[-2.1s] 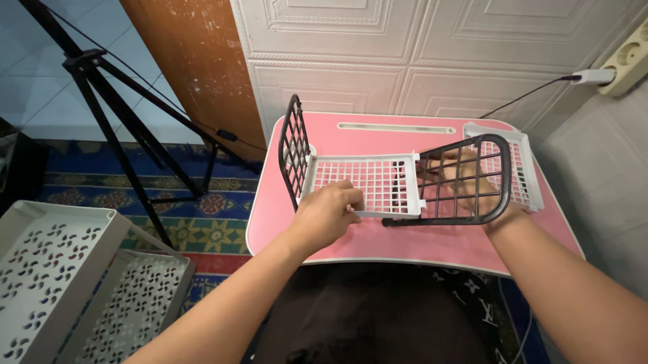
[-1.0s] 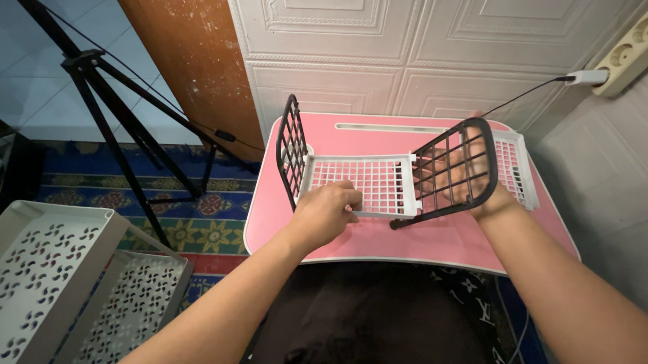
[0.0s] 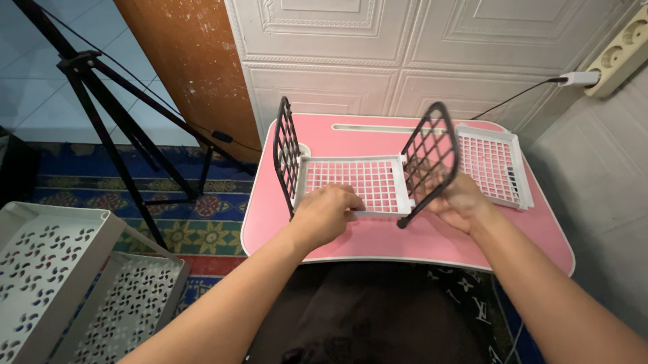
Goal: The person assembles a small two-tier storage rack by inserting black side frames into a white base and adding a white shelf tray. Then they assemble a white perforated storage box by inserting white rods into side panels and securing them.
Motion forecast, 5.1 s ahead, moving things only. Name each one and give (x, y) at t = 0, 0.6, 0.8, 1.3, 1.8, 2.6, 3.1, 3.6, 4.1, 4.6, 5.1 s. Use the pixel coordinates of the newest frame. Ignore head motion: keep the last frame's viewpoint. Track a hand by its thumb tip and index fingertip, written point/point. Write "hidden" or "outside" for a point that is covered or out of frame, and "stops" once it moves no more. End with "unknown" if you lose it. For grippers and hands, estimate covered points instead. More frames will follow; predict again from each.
black lattice side frame: (429, 162) (424, 158) (424, 157) (408, 133) (390, 102) (370, 100) (357, 78) (366, 91) (352, 97) (356, 106) (364, 111)
black lattice side frame: (287, 154) (287, 154) (287, 154) (285, 156) (272, 144) (259, 152) (272, 151) (345, 216) (346, 220) (357, 218) (354, 214)
white grid base tray: (353, 185) (351, 185) (351, 184) (352, 175) (344, 165) (333, 165) (334, 162) (359, 182) (358, 188) (366, 196) (363, 191)
left hand: (353, 219)/(359, 211) (354, 221)/(359, 213) (353, 221)/(358, 213) (355, 213)/(361, 204) (410, 228)/(391, 163) (395, 204)/(382, 159) (391, 175)/(366, 125) (362, 154)/(354, 119) (363, 140)/(348, 122) (343, 147)/(350, 139) (336, 143)/(344, 136)
right hand: (427, 197)/(414, 167) (396, 198)/(394, 184) (400, 193)/(398, 177) (409, 176)/(406, 162) (392, 163)/(409, 147) (371, 171)/(395, 129) (381, 170)/(379, 120) (376, 170)/(366, 121) (357, 158)/(353, 118) (347, 160)/(343, 131) (387, 148)/(390, 90)

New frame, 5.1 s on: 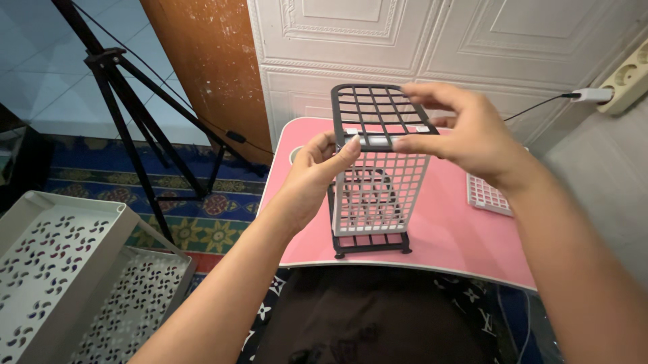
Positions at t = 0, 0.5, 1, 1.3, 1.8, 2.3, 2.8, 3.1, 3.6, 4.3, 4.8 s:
black lattice side frame: (381, 113) (381, 112) (378, 113) (377, 112) (377, 111) (378, 111) (388, 92) (379, 80) (331, 123) (323, 151) (322, 153)
black lattice side frame: (367, 212) (368, 208) (369, 209) (369, 207) (369, 207) (368, 207) (390, 186) (459, 106) (452, 105) (441, 137) (443, 159)
white grid base tray: (377, 190) (377, 188) (377, 187) (378, 186) (378, 185) (378, 185) (389, 168) (416, 144) (413, 158) (381, 182) (379, 189)
left hand: (354, 142)/(360, 136) (354, 138)/(361, 136) (352, 134)/(359, 135) (352, 134)/(361, 135) (355, 134)/(360, 134) (356, 134)/(360, 133) (342, 125)/(343, 114) (339, 128)/(319, 117) (353, 145)/(332, 127) (334, 178)/(329, 153) (330, 185)/(326, 159)
right hand: (402, 149)/(406, 94) (433, 143)/(433, 102) (437, 137)/(425, 121) (436, 134)/(428, 122) (439, 133)/(429, 121) (441, 128)/(430, 108) (438, 125)/(434, 91) (385, 157)/(387, 120) (345, 219)/(340, 201) (448, 138)/(466, 130) (430, 154)/(483, 120)

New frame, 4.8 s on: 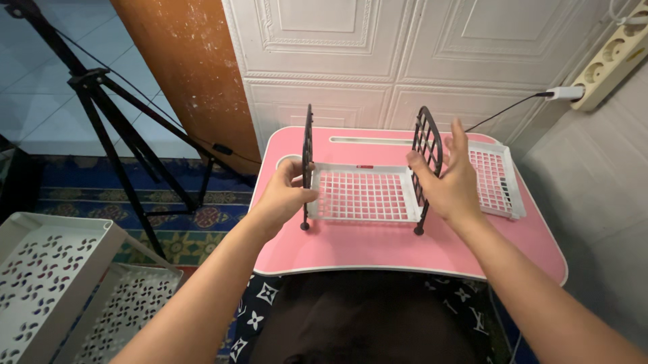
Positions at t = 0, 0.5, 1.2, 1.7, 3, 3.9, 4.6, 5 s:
black lattice side frame: (426, 162) (438, 166) (438, 170) (442, 167) (430, 166) stops
white grid shelf tray: (488, 179) (488, 179) (488, 179) (488, 179) (484, 169) (476, 166) (470, 124) (412, 79)
left hand: (317, 193)/(312, 168) (327, 190)/(315, 173) (321, 198)/(315, 183) (324, 196)/(319, 178) (319, 155)/(304, 163) (307, 164)/(302, 166) (314, 162)/(302, 168) (313, 138)/(307, 145)
right hand: (412, 158)/(460, 122) (445, 153)/(432, 154) (442, 156)/(429, 167) (440, 157)/(428, 158) (458, 179)/(480, 166) (434, 194)/(491, 188) (464, 158)/(470, 138) (430, 150)/(422, 82)

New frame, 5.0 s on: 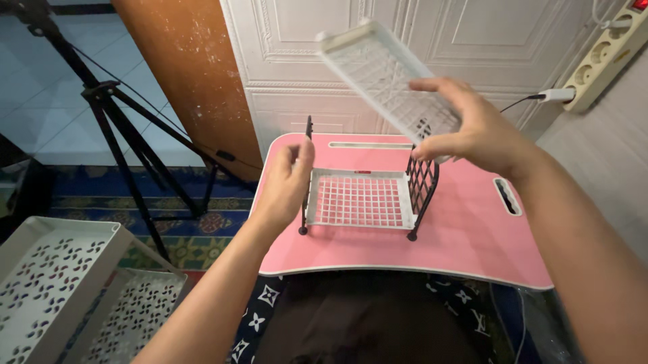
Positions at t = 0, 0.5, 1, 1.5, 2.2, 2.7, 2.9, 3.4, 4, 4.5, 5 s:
black lattice side frame: (308, 167) (297, 190) (297, 190) (297, 190) (296, 164) (291, 171) (292, 166) stops
white grid shelf tray: (390, 89) (323, 111) (336, 144) (345, 160) (353, 166) (338, 154) (348, 163) (356, 173) (360, 176) (356, 166) (358, 170)
left hand: (310, 145)/(306, 152) (239, 101)/(287, 104) (282, 105)/(308, 112) (309, 131)/(333, 129) (299, 167)/(301, 157) (297, 165)/(303, 167) (295, 163)/(301, 170) (290, 159)/(306, 176) (300, 162)/(308, 178) (297, 162)/(310, 167) (304, 173)/(316, 167)
right hand: (420, 155)/(413, 90) (381, 192)/(344, 97) (368, 218)/(345, 126) (344, 214)/(355, 97) (358, 206)/(360, 115) (340, 192)/(335, 112) (352, 200)/(344, 120) (357, 207)/(352, 134) (359, 212)/(350, 137) (360, 203)/(347, 125) (361, 206)/(345, 131)

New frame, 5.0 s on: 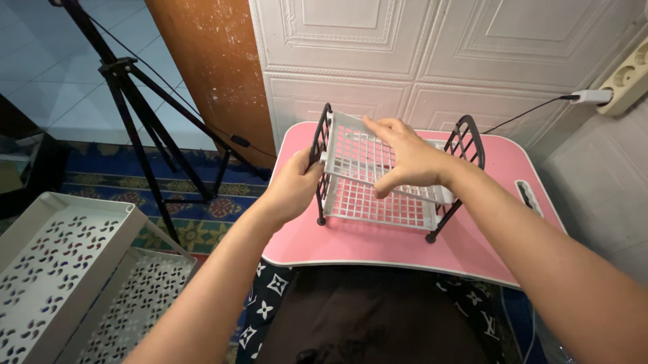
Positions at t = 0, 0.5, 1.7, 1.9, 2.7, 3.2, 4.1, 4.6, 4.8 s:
black lattice side frame: (321, 150) (325, 151) (328, 149) (329, 148) (328, 153) (327, 149) (328, 154) (339, 156) (342, 162)
white grid shelf tray: (382, 159) (385, 162) (390, 162) (390, 161) (389, 164) (388, 166) (388, 167) (402, 163) (408, 163)
left hand: (325, 160)/(336, 154) (327, 176)/(335, 154) (337, 165)/(322, 160) (337, 162)/(320, 164) (339, 170)/(322, 167) (332, 164)/(318, 173) (332, 163)/(317, 159) (351, 165)/(332, 158) (344, 170)/(349, 162)
right hand: (381, 197)/(368, 119) (384, 197)/(368, 123) (385, 196)/(371, 124) (385, 198)/(373, 125) (384, 199)/(375, 125) (379, 204)/(374, 125) (375, 206)/(375, 130) (355, 153)/(345, 151) (359, 156)/(349, 155)

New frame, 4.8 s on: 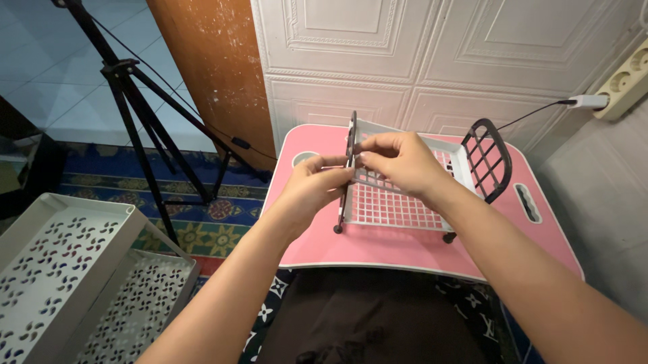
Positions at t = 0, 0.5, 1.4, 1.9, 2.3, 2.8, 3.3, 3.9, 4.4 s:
black lattice side frame: (349, 162) (353, 164) (355, 162) (357, 163) (353, 165) (354, 158) (336, 152) (331, 149) (328, 149)
black lattice side frame: (485, 167) (485, 167) (485, 167) (485, 167) (485, 167) (500, 170) (493, 170) (488, 171) (478, 169)
white grid shelf tray: (412, 164) (415, 164) (411, 167) (413, 169) (411, 165) (418, 163) (405, 148) (399, 151) (398, 148)
left hand: (348, 170)/(352, 162) (347, 167)/(352, 165) (351, 159)/(355, 170) (354, 164)/(354, 168) (351, 165)/(353, 170) (380, 139)/(352, 139) (343, 145)/(336, 146) (335, 144)/(330, 148) (333, 144)/(329, 147)
right hand: (363, 157)/(353, 155) (360, 166)/(355, 159) (371, 127)/(373, 124) (361, 125)/(359, 126) (412, 119)/(412, 109) (470, 146)/(476, 147) (475, 152)/(466, 141) (465, 139)/(454, 142) (449, 132)/(438, 139)

